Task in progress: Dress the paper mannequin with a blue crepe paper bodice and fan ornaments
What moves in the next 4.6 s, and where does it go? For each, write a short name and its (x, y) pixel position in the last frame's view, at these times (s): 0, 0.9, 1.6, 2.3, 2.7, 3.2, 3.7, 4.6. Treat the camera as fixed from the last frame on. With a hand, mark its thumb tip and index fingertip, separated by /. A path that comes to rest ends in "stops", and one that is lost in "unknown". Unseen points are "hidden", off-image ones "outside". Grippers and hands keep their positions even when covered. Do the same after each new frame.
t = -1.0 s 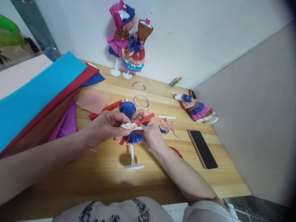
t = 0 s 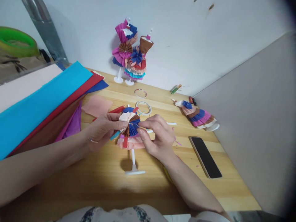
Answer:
pleated cream, brown and blue paper fan ornament: (129, 123) (129, 123) (130, 125) (129, 122) (131, 125) (129, 123) (131, 127) (131, 129)
left hand: (132, 124)/(136, 120) (133, 123)/(134, 122) (134, 125)/(135, 123) (132, 123)/(131, 122) (133, 127)/(131, 126) (131, 125)/(130, 123) (134, 130)/(131, 128) (134, 132)/(135, 116)
right hand: (140, 128)/(138, 128) (138, 133)/(138, 132) (142, 130)/(140, 135) (137, 129)/(137, 129) (138, 128)/(137, 134) (144, 133)/(139, 130) (137, 129)/(136, 135) (136, 127)/(136, 111)

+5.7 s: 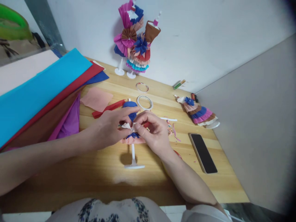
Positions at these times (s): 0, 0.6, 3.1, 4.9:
left hand: (133, 128)/(142, 111) (132, 126)/(140, 113) (131, 128)/(131, 131) (129, 128)/(130, 129)

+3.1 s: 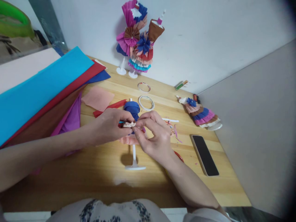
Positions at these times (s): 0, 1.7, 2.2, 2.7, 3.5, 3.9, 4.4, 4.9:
pleated cream, brown and blue paper fan ornament: (131, 126) (130, 127) (132, 129) (133, 130) (132, 129) (139, 134) (133, 147) (131, 159)
left hand: (133, 129)/(133, 131) (130, 129)/(131, 129) (129, 126)/(125, 134) unknown
right hand: (136, 126)/(134, 129) (136, 128)/(133, 131) (135, 127)/(137, 132) (135, 128)/(139, 133) (139, 126)/(139, 132) (145, 129)/(144, 134) (134, 146)/(136, 151) (135, 159)/(136, 158)

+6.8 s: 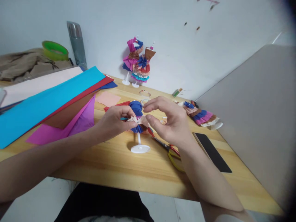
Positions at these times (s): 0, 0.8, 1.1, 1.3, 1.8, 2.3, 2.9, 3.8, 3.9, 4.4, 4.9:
pleated cream, brown and blue paper fan ornament: (138, 123) (138, 122) (136, 116) (136, 115) (136, 119) (136, 120) (135, 114) (135, 117) (135, 116) (138, 114) (132, 113)
left hand: (138, 124)/(134, 123) (132, 120)/(138, 121) (134, 117)/(137, 117) (135, 117)/(134, 115) (137, 119)/(134, 121) (138, 120)/(131, 125) (137, 112)/(137, 110) (140, 121)/(138, 109) (140, 121)/(138, 104) (139, 115)/(141, 104) (137, 110)/(136, 111)
right hand: (147, 115)/(143, 116) (143, 111)/(143, 127) (144, 108)/(141, 117) (134, 122)/(136, 115) (138, 124)/(132, 114) (140, 123)/(131, 114) (142, 117)/(134, 111) (139, 120)/(140, 116) (140, 118)/(140, 116) (146, 112)/(144, 114) (140, 120)/(134, 107)

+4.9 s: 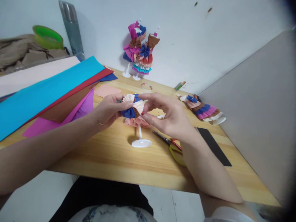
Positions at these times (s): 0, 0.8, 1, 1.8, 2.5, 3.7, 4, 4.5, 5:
pleated cream, brown and blue paper fan ornament: (133, 106) (137, 114) (136, 114) (134, 109) (135, 110) (134, 108) (136, 110) (138, 111) (137, 116)
left hand: (139, 102)/(138, 104) (142, 113)/(138, 112) (142, 113)/(138, 113) (141, 105)/(140, 108) (141, 106)/(139, 108) (136, 106)/(138, 107) (136, 106)/(142, 108) (142, 109)/(139, 113) (145, 119)/(138, 120)
right hand: (141, 114)/(135, 99) (144, 112)/(136, 104) (143, 111)/(137, 101) (148, 112)/(146, 118) (151, 113)/(149, 119) (139, 110)/(145, 118) (142, 110)/(146, 118) (143, 111)/(151, 118) (138, 116)/(151, 122)

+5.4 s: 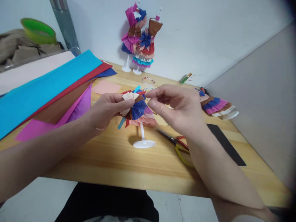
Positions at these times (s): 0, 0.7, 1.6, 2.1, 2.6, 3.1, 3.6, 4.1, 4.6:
pleated cream, brown and blue paper fan ornament: (133, 105) (132, 107) (133, 112) (129, 104) (128, 103) (127, 104) (131, 107) stops
left hand: (142, 101)/(136, 111) (140, 99)/(137, 112) (144, 107)/(142, 112) (137, 98)/(137, 104) (135, 99)/(133, 106) (136, 99)/(133, 105) (137, 103)/(135, 106) stops
right hand: (143, 102)/(143, 102) (142, 105)/(140, 104) (144, 104)/(143, 109) (139, 109)/(143, 108) (137, 114)/(137, 119) (140, 111)/(143, 115) (137, 110)/(137, 108) (137, 107)/(141, 109) (140, 106)/(142, 112)

